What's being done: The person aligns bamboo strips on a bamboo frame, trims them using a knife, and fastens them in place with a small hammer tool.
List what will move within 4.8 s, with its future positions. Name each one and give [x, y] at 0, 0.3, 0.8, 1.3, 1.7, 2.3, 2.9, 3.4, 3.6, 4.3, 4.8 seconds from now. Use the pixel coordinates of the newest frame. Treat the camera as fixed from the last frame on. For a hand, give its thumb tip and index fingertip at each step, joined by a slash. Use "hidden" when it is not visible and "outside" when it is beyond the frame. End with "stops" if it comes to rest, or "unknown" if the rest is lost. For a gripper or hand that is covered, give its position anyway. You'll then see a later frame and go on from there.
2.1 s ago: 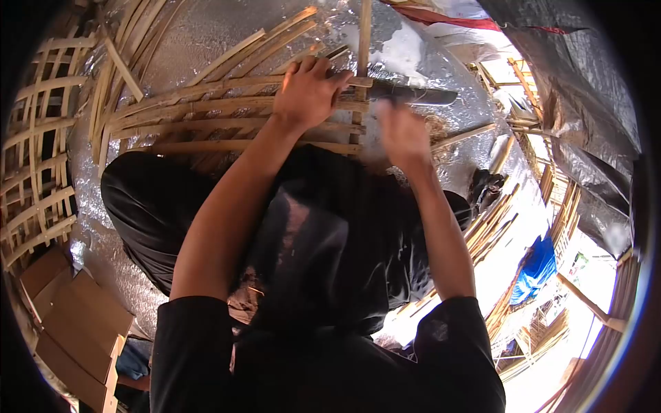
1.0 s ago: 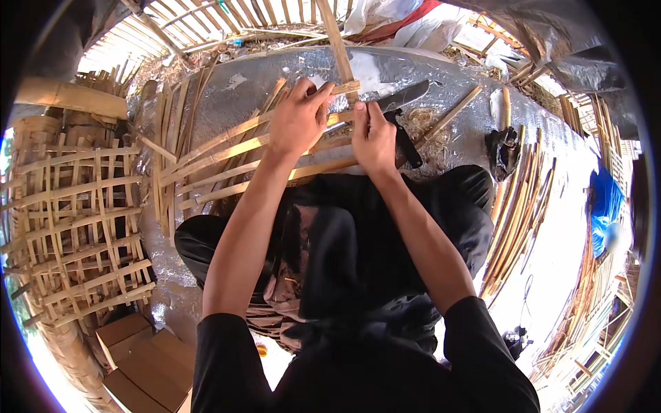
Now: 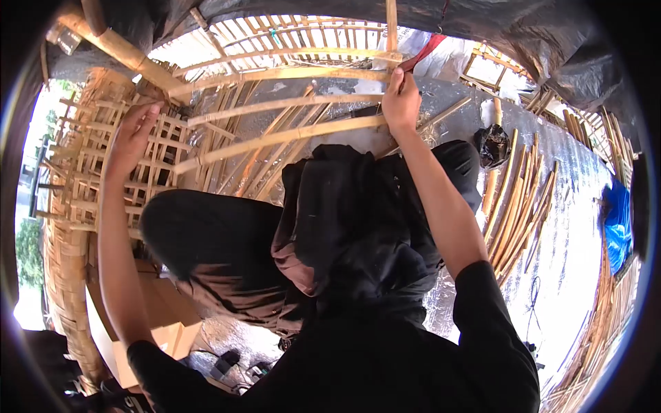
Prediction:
bamboo slat frame: [294, 95] [286, 86] [288, 140] [300, 139] [298, 126] [302, 132] [298, 144] [295, 132] [297, 138] [301, 147] [295, 150]
left hand: [158, 109]/[160, 103] [170, 139]/[167, 123] [225, 70]/[220, 59] [320, 143]/[317, 139] [240, 116]/[239, 111] [287, 158]/[287, 150] [289, 175]/[295, 169] [239, 129]/[239, 122] [276, 130]/[275, 121] [297, 135]/[295, 129] [299, 159]/[294, 153]
right hand: [398, 69]/[395, 82] [386, 51]/[385, 65] [353, 107]/[357, 116] [350, 135]/[356, 137] [343, 155]/[365, 148] [355, 135]/[367, 135] [351, 139]/[356, 128] [351, 140]/[355, 128] [352, 139]/[354, 128] [351, 138]/[352, 128] [349, 146]/[354, 134]

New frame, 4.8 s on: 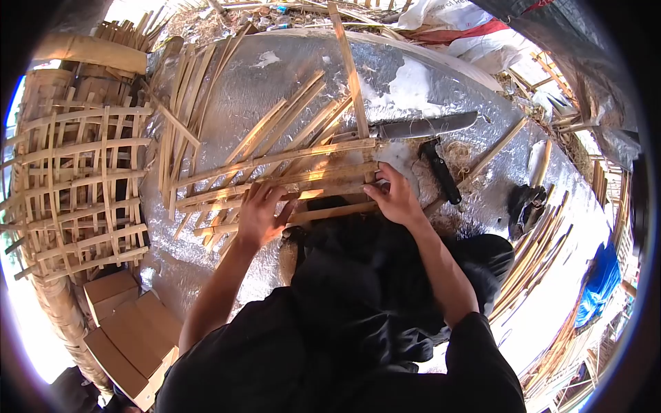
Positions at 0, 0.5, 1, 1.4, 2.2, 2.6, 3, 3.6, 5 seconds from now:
bamboo slat frame: [287, 186] [285, 188] [281, 191] [282, 189] [285, 191] [285, 189] [287, 188] [293, 188] [299, 199]
flat bamboo strip: hidden hidden [271, 115] [251, 121] [222, 83] [262, 132] [270, 147] [275, 147] [277, 150]
left hand: [292, 201]/[285, 194] [288, 203]/[281, 192] [280, 137]/[272, 135] [258, 112]/[254, 111] [274, 75]/[283, 65] [314, 129]/[321, 118] [305, 143]/[305, 132] [314, 141]/[316, 131] [315, 150]/[326, 136]

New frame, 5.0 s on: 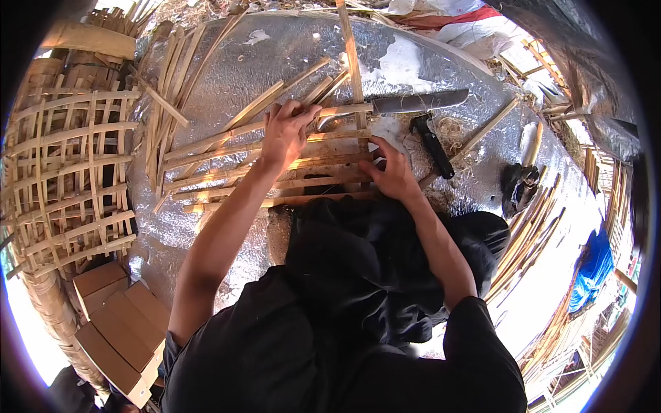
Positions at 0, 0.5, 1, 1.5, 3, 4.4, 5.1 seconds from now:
left hand: [304, 124]/[315, 110] [299, 123]/[318, 109] [295, 121]/[317, 107] [297, 125]/[317, 110] [318, 120]/[330, 110] [334, 115]/[333, 108] [333, 116]/[343, 110]
right hand: [363, 164]/[370, 139] [364, 163]/[373, 138] [363, 164]/[373, 139] [364, 164]/[373, 140] [368, 149]/[372, 126] [523, 184]/[524, 181] [516, 191]/[517, 185]

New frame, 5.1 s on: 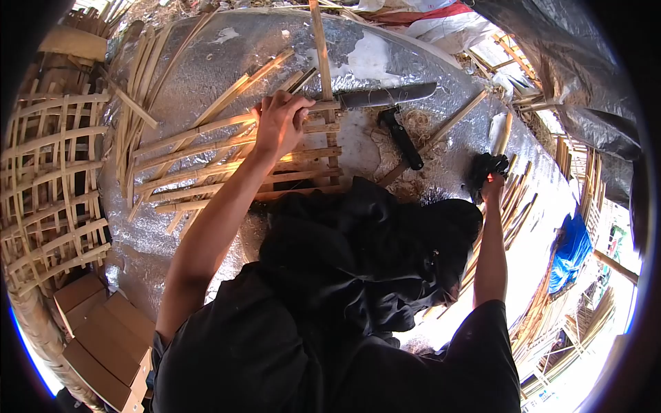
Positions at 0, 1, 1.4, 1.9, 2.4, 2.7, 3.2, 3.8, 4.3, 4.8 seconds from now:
small black hammer: [402, 138] [402, 138] [402, 138] [402, 138] [402, 138] [402, 138] [402, 138] [397, 125] [356, 108] [390, 124]
left hand: [301, 111]/[310, 105] [303, 112]/[309, 105] [311, 112]/[312, 102] [312, 113]/[321, 101] [312, 111]/[323, 100] [326, 110]/[325, 99] [326, 108]/[326, 102] [332, 106]/[326, 103] [333, 108]/[326, 104] [327, 110]/[324, 99]
right hand: [486, 178]/[486, 173] [399, 129]/[399, 122] [338, 101]/[337, 94] [338, 103]/[334, 97] [336, 104]/[333, 99] [337, 105]/[330, 96] [335, 109]/[334, 96] [389, 141]/[396, 129] [358, 126]/[367, 108] [378, 134]/[389, 125]

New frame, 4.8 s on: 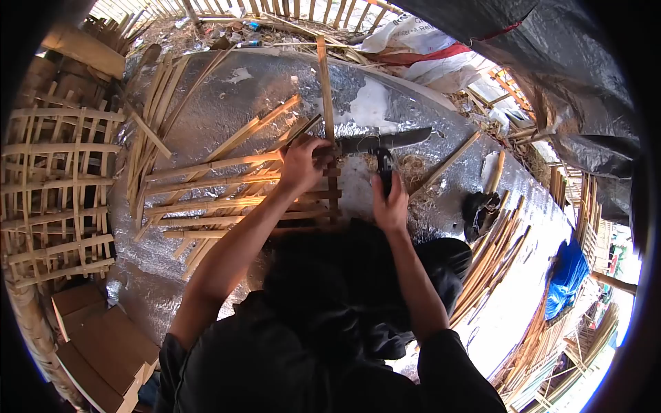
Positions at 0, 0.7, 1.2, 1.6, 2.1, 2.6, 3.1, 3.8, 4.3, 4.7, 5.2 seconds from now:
small black hammer: [385, 173] [380, 174] [381, 175] [361, 184] [364, 192] stops
black cloth garment: [343, 289] [343, 289] [343, 289] [343, 289] [314, 309] [293, 281] [295, 298] [326, 297] [326, 297] [317, 294] [298, 265]
left hand: [330, 157]/[328, 146] [329, 155]/[325, 150] [329, 155]/[325, 150] [326, 155]/[326, 144] [251, 262]/[253, 250] [175, 279]/[171, 273] [243, 275]/[239, 260] [246, 326]/[239, 281] [192, 321]/[186, 315] [240, 288]/[240, 248] [207, 344]/[204, 327]
right hand: [375, 180]/[385, 171] [369, 183]/[387, 173] [370, 182]/[387, 172] [362, 195]/[375, 179] [278, 258]/[282, 246] [305, 270]/[305, 231] [301, 295]/[288, 248] [454, 256]/[456, 255] [476, 276]/[481, 266] [360, 293]/[358, 254] [358, 318]/[335, 294]

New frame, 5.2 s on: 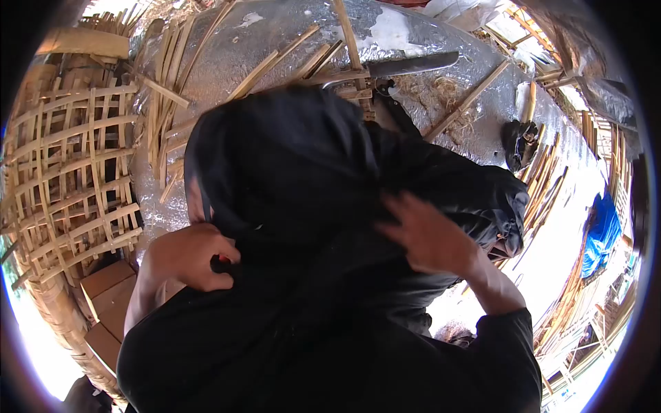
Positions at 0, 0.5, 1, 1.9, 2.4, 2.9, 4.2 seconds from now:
flat bamboo strip: [325, 77] [325, 77] [325, 77] [325, 77] [325, 77] [325, 77] [274, 82]
black cloth garment: [336, 181] [353, 209] [349, 212] [338, 210] [357, 253] [362, 259] [326, 232]
left hand: [232, 285]/[230, 267] [250, 267]/[245, 258] [235, 269]/[259, 206] [174, 229]/[156, 218] [126, 279]/[115, 247] [251, 227]/[248, 202] [342, 79]/[336, 77]
right hand: [407, 245]/[380, 215] [373, 205]/[372, 154] [361, 216]/[350, 165] [308, 219]/[310, 194] [361, 402]/[318, 378] outside [394, 108]/[407, 93]

